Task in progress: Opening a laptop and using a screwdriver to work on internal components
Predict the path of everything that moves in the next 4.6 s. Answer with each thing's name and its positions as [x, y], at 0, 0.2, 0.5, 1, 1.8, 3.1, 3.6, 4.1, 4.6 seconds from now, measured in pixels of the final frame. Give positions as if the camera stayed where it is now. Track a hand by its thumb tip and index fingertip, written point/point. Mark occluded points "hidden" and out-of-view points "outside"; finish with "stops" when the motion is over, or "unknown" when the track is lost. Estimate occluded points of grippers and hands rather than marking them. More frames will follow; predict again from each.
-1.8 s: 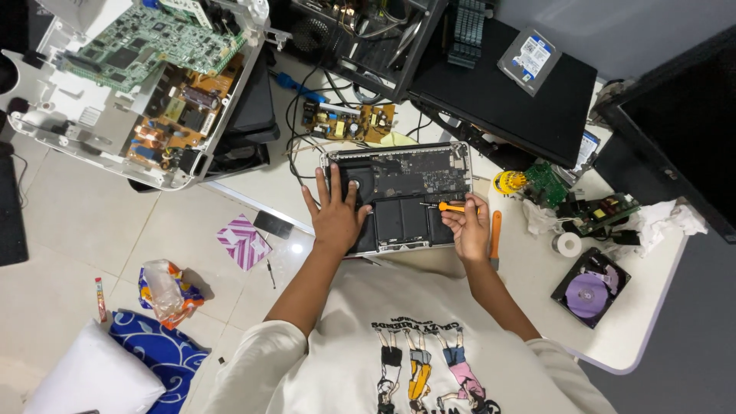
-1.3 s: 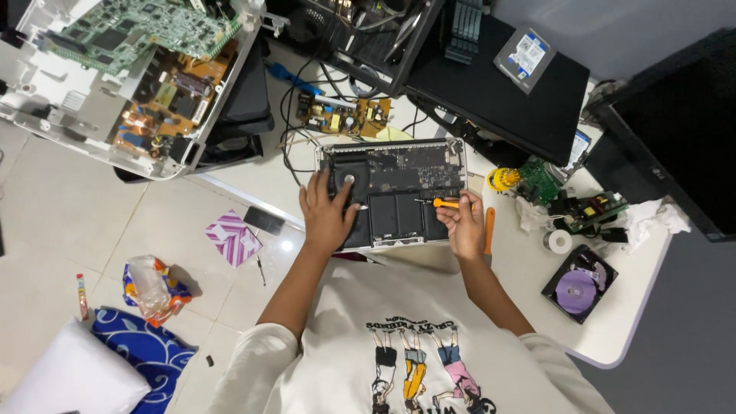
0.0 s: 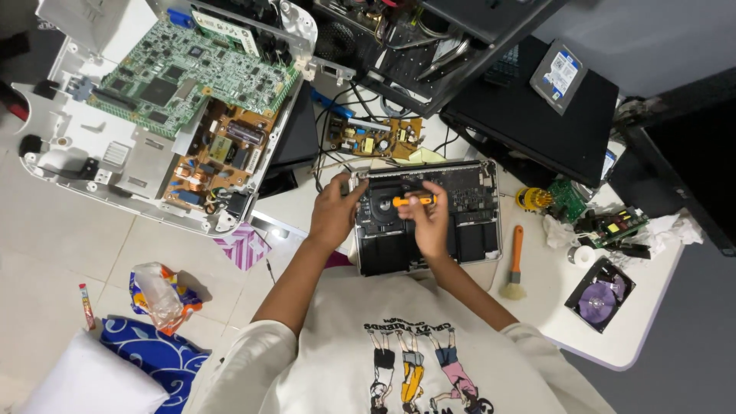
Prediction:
small orange-handled screwdriver: [406, 201] [402, 183] [389, 178] [399, 193] [398, 204] [388, 217] [394, 214] [414, 215] [419, 213]
left hand: [358, 202]/[366, 178] [361, 203]/[367, 180] [360, 204]/[366, 182] [365, 213]/[357, 180] [362, 215]/[353, 178] [359, 227]/[359, 204] [361, 228]/[361, 205] [356, 230]/[369, 211] [359, 230]/[370, 212]
right hand: [414, 197]/[426, 182] [409, 186]/[417, 173] [394, 184]/[397, 171] [405, 193]/[413, 176] [405, 202]/[408, 191] [388, 223]/[398, 214] [394, 219]/[398, 212] [416, 221]/[421, 214] [417, 220]/[427, 216]

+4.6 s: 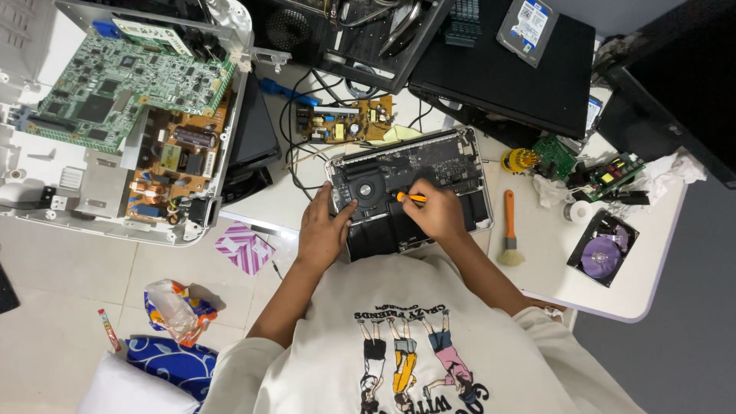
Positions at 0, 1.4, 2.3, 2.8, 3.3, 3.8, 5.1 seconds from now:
small orange-handled screwdriver: [406, 197] [406, 200] [402, 193] [426, 197] [436, 200] stops
left hand: [348, 222]/[356, 202] [348, 221]/[355, 198] [371, 215]/[355, 181] [371, 207]/[363, 196] [373, 208]/[360, 203] [372, 214]/[358, 196] [347, 182]/[355, 177]
right hand: [404, 203]/[414, 198] [404, 209]/[404, 197] [393, 198]/[396, 190] [417, 206]/[418, 191] [384, 193]/[386, 192] [383, 190]/[385, 191] [386, 206]/[388, 194]

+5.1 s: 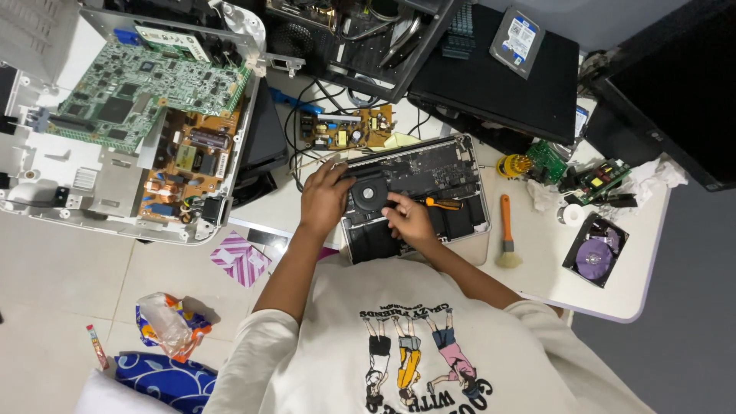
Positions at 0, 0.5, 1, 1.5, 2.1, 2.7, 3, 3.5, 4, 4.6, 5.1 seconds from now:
small orange-handled screwdriver: [436, 202] [428, 199] [431, 195] [382, 181] [393, 175] [367, 191] [371, 187] [376, 192] [372, 185] [364, 190] [378, 156]
left hand: [347, 187]/[355, 181] [351, 187]/[352, 183] [350, 182]/[349, 182] [351, 185]/[348, 176] [346, 195]/[325, 166] [346, 194]/[326, 164] [345, 196]/[326, 165] [347, 193]/[354, 174] [346, 196]/[348, 185] stops
right hand: [386, 210]/[387, 198] [420, 203]/[424, 187] [425, 198]/[429, 189] [376, 187]/[374, 175] [382, 182]/[380, 169] [362, 198]/[359, 185] [363, 195]/[359, 187] [374, 197]/[369, 188] [375, 194]/[374, 181] [368, 198]/[367, 189] [375, 169]/[366, 166]

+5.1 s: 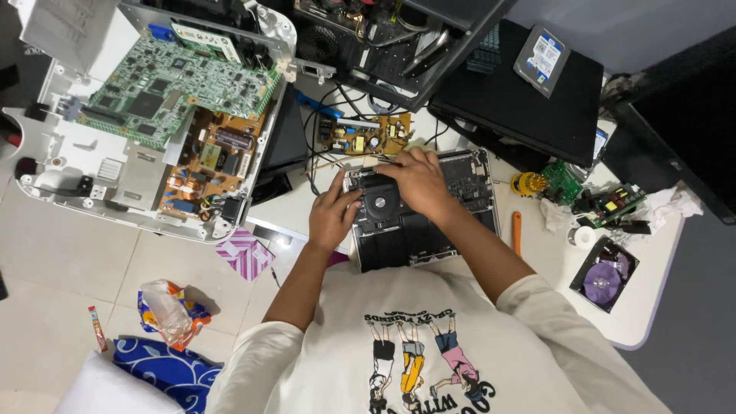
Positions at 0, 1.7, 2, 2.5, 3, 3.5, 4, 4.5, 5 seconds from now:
small orange-handled screwdriver: [393, 163] hidden [488, 224] [476, 217] [470, 215] stops
left hand: [359, 202]/[361, 192] [362, 212]/[359, 189] [400, 215]/[413, 220] unknown
right hand: [390, 177]/[381, 173] [444, 180]/[437, 174] [471, 220]/[475, 214] [462, 216]/[461, 211] [459, 219]/[460, 213] [458, 214]/[458, 208] [457, 216]/[456, 212] stops

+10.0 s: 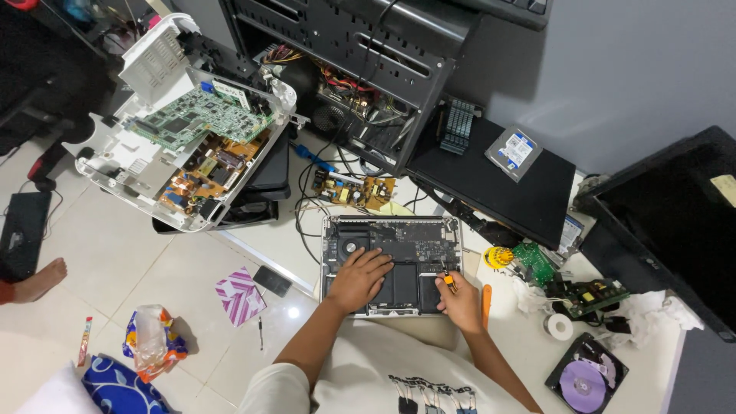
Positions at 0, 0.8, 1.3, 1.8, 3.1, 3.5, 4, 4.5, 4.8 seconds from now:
small orange-handled screwdriver: [449, 279] [456, 273] [455, 275] [438, 276] [439, 276] [439, 275] [439, 274] [470, 274] [470, 277]
right hand: [439, 282]/[438, 279] [448, 275]/[450, 270] [448, 280]/[452, 269] [433, 282]/[435, 273] [434, 282]/[436, 272] [434, 280]/[435, 271] [433, 279]/[436, 269] [468, 283]/[473, 266] [471, 288]/[472, 268]

